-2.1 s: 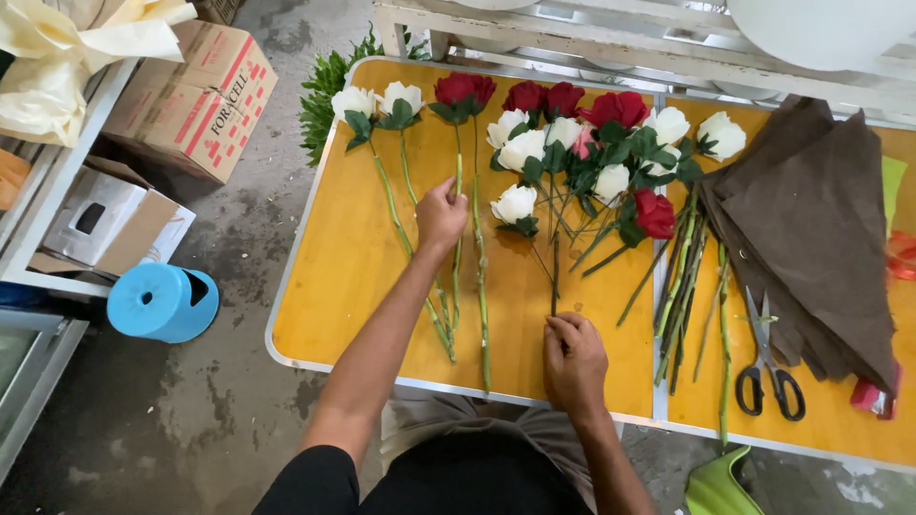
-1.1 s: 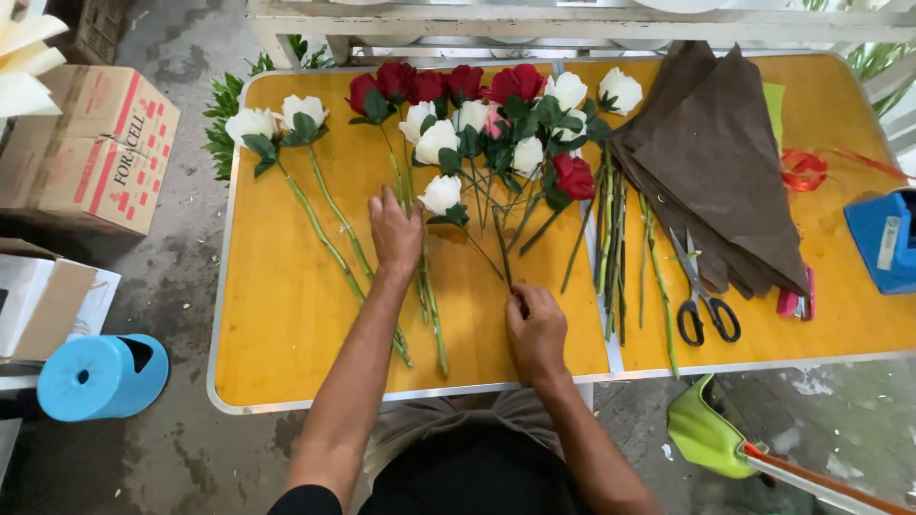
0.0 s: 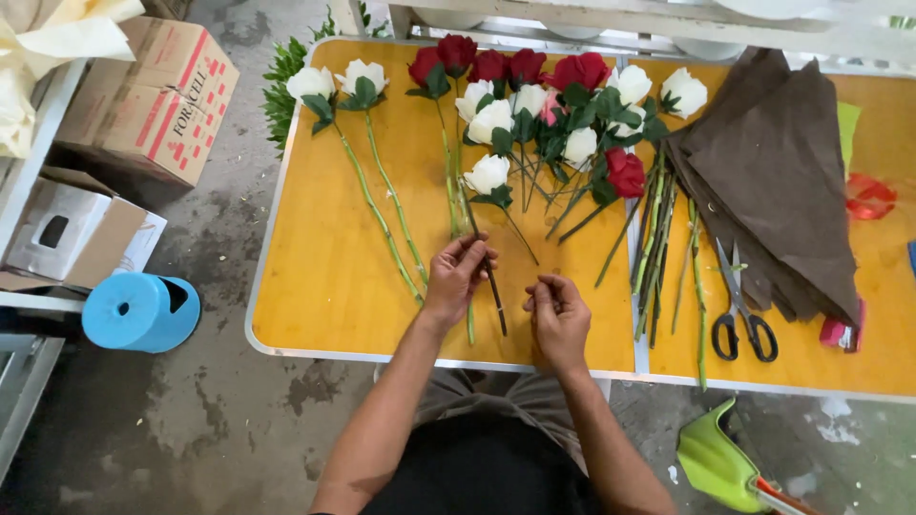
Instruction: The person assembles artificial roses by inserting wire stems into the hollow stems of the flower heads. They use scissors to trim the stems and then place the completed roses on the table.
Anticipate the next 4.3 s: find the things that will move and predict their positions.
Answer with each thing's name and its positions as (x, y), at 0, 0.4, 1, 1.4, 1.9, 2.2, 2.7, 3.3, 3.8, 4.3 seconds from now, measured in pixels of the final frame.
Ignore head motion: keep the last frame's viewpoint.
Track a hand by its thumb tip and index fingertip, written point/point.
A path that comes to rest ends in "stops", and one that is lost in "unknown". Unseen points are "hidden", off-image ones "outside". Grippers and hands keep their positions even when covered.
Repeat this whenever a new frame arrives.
white artificial rose: (491, 180) (491, 180) (491, 180) (488, 178) (686, 172) (816, 191) (800, 190) (705, 174) (719, 208) (687, 187)
dark brown hollow stem: (484, 262) (484, 265) (492, 265) (497, 268) (536, 247) (553, 290) (552, 287) (546, 282) (555, 287) (558, 294)
left hand: (483, 243)/(486, 235) (482, 248)/(486, 237) (497, 257)/(498, 245) (503, 257)/(504, 243) (511, 276)/(529, 274) (545, 298)/(555, 297) (548, 297)/(552, 285) (542, 292)/(547, 283) (545, 298)/(549, 293) (538, 310)/(553, 315)
right hand: (543, 285)/(540, 279) (538, 288)/(533, 285) (530, 275)/(525, 268) (514, 237)/(521, 238) (607, 244)/(609, 243) (665, 243)/(661, 240) (660, 237)/(652, 241) (605, 238)/(602, 240) (644, 240)/(632, 246) (628, 232)/(618, 245)

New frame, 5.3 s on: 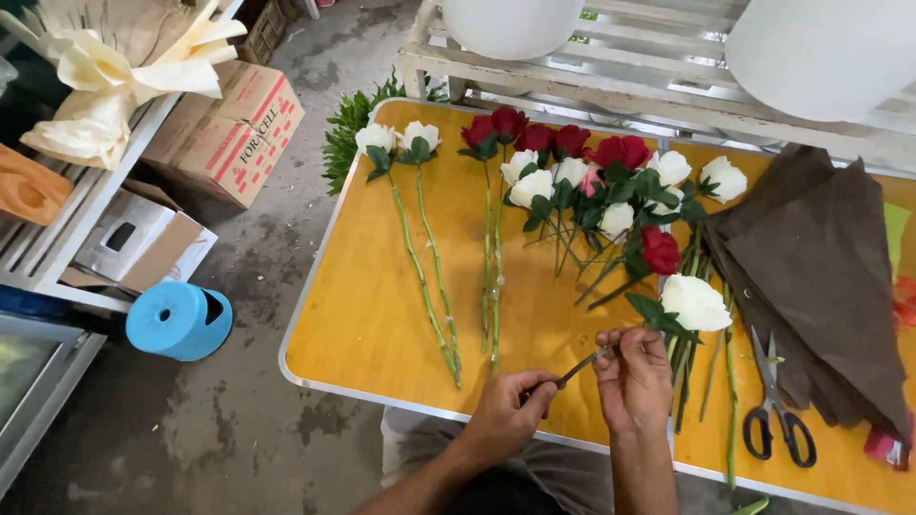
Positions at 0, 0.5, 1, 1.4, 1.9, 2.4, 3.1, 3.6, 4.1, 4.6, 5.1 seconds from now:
white artificial rose: (688, 308) (652, 305) (654, 290) (627, 293) (490, 181) (400, 143) (415, 153) stops
dark brown hollow stem: (564, 379) (554, 376) (555, 366) (542, 368) (465, 321) (422, 237) (445, 254) stops
white artificial rose: (532, 193) (532, 193) (532, 193) (532, 193) (532, 193) (532, 193) (532, 193) (532, 193) (558, 183) (780, 346) (786, 349)
dark olive hollow stem: (613, 293) (613, 293) (613, 293) (613, 293) (613, 293) (613, 293) (613, 293) (613, 293) (613, 293) (627, 289) (636, 304)
left hand: (556, 385)/(565, 388) (541, 385)/(552, 392) (547, 373)/(551, 383) (536, 374)/(540, 388) (470, 294)/(475, 287) (420, 231)/(415, 224) (435, 252)/(425, 242) (454, 282)/(455, 272) (462, 286)/(464, 274) (611, 313)/(619, 304) (596, 332)/(601, 326)
right hand: (631, 330)/(631, 338) (603, 332)/(609, 341) (616, 317)/(616, 320) (593, 320)/(599, 328) (566, 328)/(563, 319) (548, 346)/(543, 340) (544, 340)/(540, 338) (565, 244)/(569, 245) (585, 245)/(586, 242) (675, 349)/(675, 345) (679, 350)/(677, 347)

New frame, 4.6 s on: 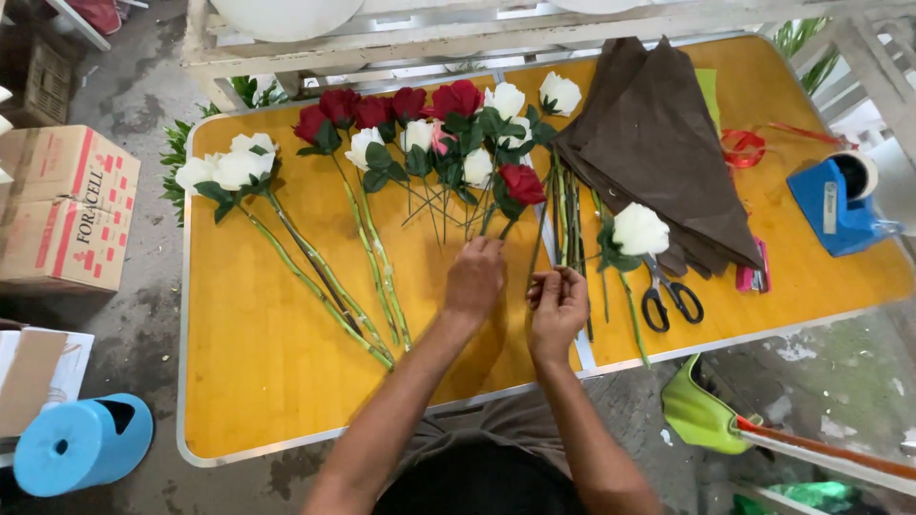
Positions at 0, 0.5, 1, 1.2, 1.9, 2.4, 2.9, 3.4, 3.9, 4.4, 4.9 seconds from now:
white artificial rose: (635, 236) (642, 237) (638, 233) (641, 215) (672, 235) (660, 220) (571, 170) (589, 196) (571, 208) (523, 232) (503, 241)
dark olive hollow stem: (505, 232) (513, 243) (463, 282) (444, 322) (447, 324) (451, 323) (456, 320) (469, 319) (472, 327) (460, 338) (457, 334)
left hand: (497, 260)/(501, 249) (486, 285)/(489, 277) (438, 340)/(443, 324) (428, 346)/(431, 331) (420, 349)/(421, 331) (417, 352)/(417, 333) (421, 355)/(422, 335) (432, 364)/(434, 342) (438, 367)/(441, 350) (448, 355)/(456, 336) (441, 354)/(447, 335)
right hand: (556, 273)/(555, 269) (559, 273)/(557, 270) (524, 274)/(518, 274) (517, 279)/(508, 276) (516, 286)/(513, 282) (515, 284)/(513, 282) (506, 272)/(497, 257) (528, 251)/(528, 253) (517, 262)/(514, 269) (492, 288)/(486, 291) (473, 292)/(469, 302)

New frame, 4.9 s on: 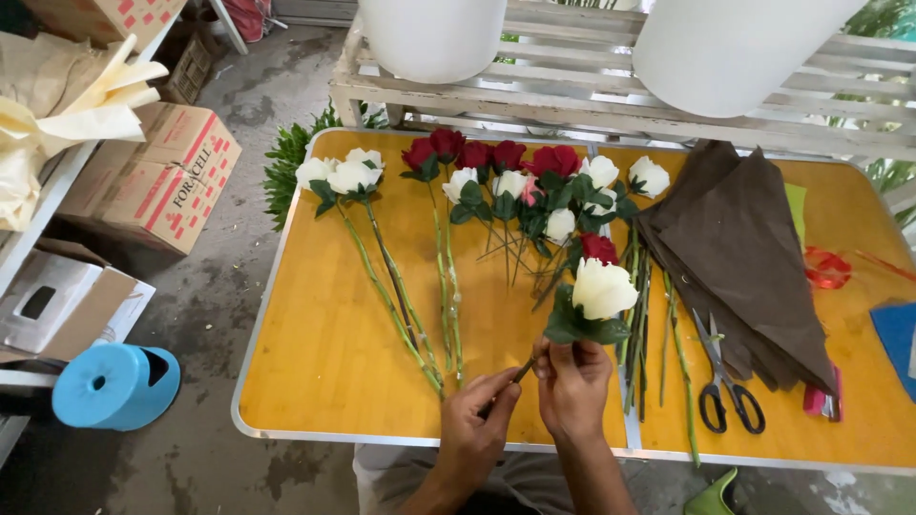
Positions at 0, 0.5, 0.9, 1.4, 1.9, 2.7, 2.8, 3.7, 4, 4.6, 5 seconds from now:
white artificial rose: (600, 295) (587, 298) (563, 301) (536, 293) (518, 275) (357, 197) (345, 199) (481, 227) (525, 242) (577, 312) (547, 307)
dark olive hollow stem: (521, 373) (519, 369) (510, 372) (494, 360) (480, 362) (413, 315) (405, 317) (514, 359) (551, 378) (591, 460) (556, 466)
left hand: (516, 386)/(521, 370) (514, 380)/(520, 365) (507, 379)/(511, 375) (491, 369)/(492, 379) (473, 380)/(482, 377) (391, 287)/(396, 272) (375, 269)/(386, 259) (501, 290)/(511, 277) (546, 311)/(551, 300) (583, 353)/(587, 369) (552, 355)/(564, 377)
right hand: (558, 335)/(551, 344) (545, 340)/(541, 342) (531, 346)/(529, 338) (515, 334)/(518, 347) (508, 319)/(511, 327) (431, 370)/(433, 351) (428, 375)/(429, 356) (518, 408)/(510, 391) (554, 413)/(541, 391) (583, 367)/(578, 391) (551, 362)/(538, 363)

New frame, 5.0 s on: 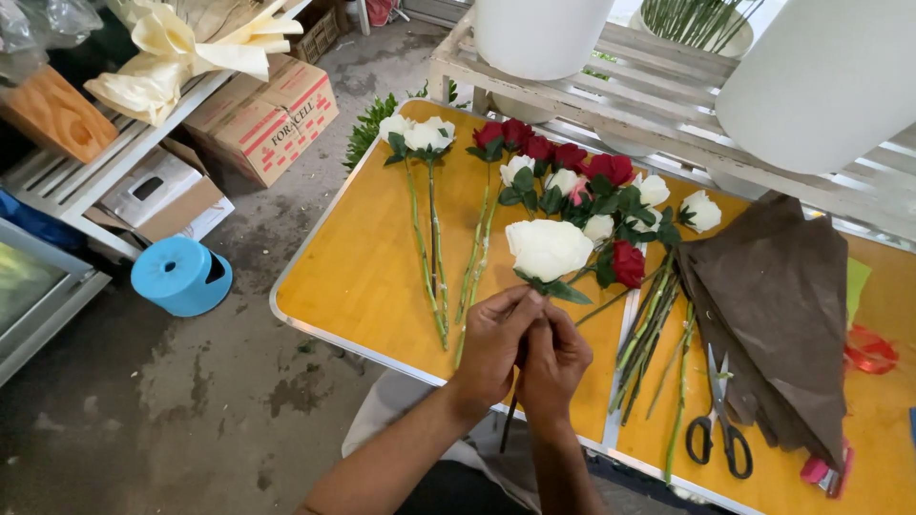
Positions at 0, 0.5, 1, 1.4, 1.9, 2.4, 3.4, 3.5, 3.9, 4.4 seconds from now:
white artificial rose: (548, 255) (560, 220) (402, 135) (395, 150) stops
dark olive hollow stem: (515, 393) (496, 314) (406, 239) (410, 231) stops
white artificial rose: (518, 173) (518, 173) (518, 173) (518, 173) (518, 173) (519, 184) (744, 374) (754, 395) (786, 312) (817, 305)
green hollow stem: (603, 306) (603, 306) (603, 306) (603, 306) (603, 306) (603, 306) (617, 309) (619, 309) (545, 304) (517, 300)
left hand: (540, 294)/(544, 315) (493, 335)/(505, 330) (410, 238)/(406, 239) (413, 236)/(405, 220) (413, 228)/(401, 219) (411, 227)/(399, 214) (594, 325)/(595, 321) (581, 328)/(587, 327) (507, 311)/(513, 309) (504, 309)/(517, 302)
right hand: (540, 311)/(528, 309) (525, 267)/(515, 267) (535, 340)/(533, 330) (522, 326)/(520, 317) (553, 243)/(551, 241) (543, 258)/(541, 258) (627, 371)/(634, 364) (631, 374)/(642, 367) (595, 310)/(589, 309) (592, 297)/(591, 294)

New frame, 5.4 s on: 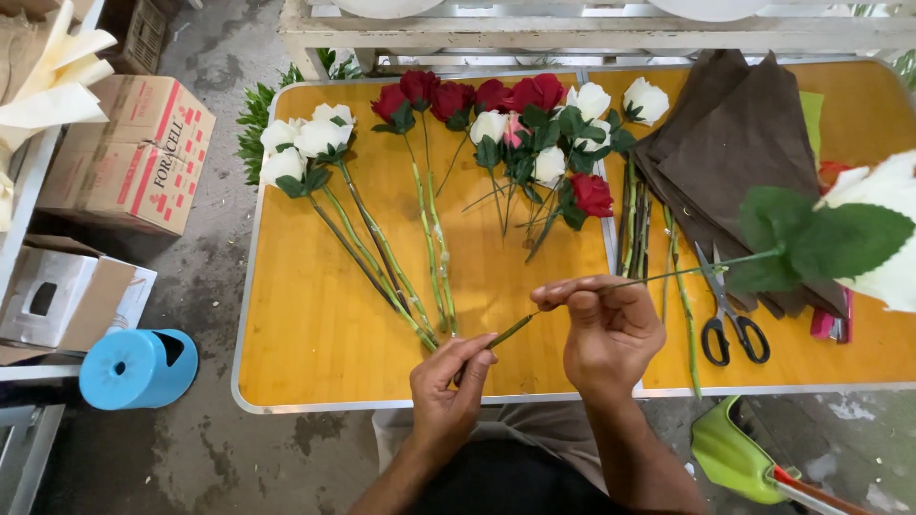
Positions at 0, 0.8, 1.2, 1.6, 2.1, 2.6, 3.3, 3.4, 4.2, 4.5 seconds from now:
white artificial rose: (859, 237) (709, 174) (642, 194) (611, 189) (608, 204) (607, 223) (570, 236) (564, 235) (383, 148) (380, 113)
green hollow stem: (502, 336) (500, 330) (499, 326) (496, 326) (493, 332) (495, 332) (479, 340) (477, 341) (413, 269) (402, 241)
left hand: (488, 352)/(497, 336) (489, 350)/(499, 336) (487, 347)/(496, 336) (485, 349)/(491, 337) (483, 354)/(491, 342) (487, 350)/(495, 340) (477, 351)/(485, 343) (476, 350)/(484, 341) (424, 271)/(413, 249) (409, 233)/(399, 217)
right hand: (579, 293)/(581, 292) (567, 266)/(568, 267) (536, 280)/(533, 283) (554, 256)/(560, 236) (567, 252)/(560, 247) (559, 263)/(556, 267) (534, 273)/(534, 281) (527, 272)/(527, 281) (509, 301)/(506, 290) (515, 310)/(509, 304)

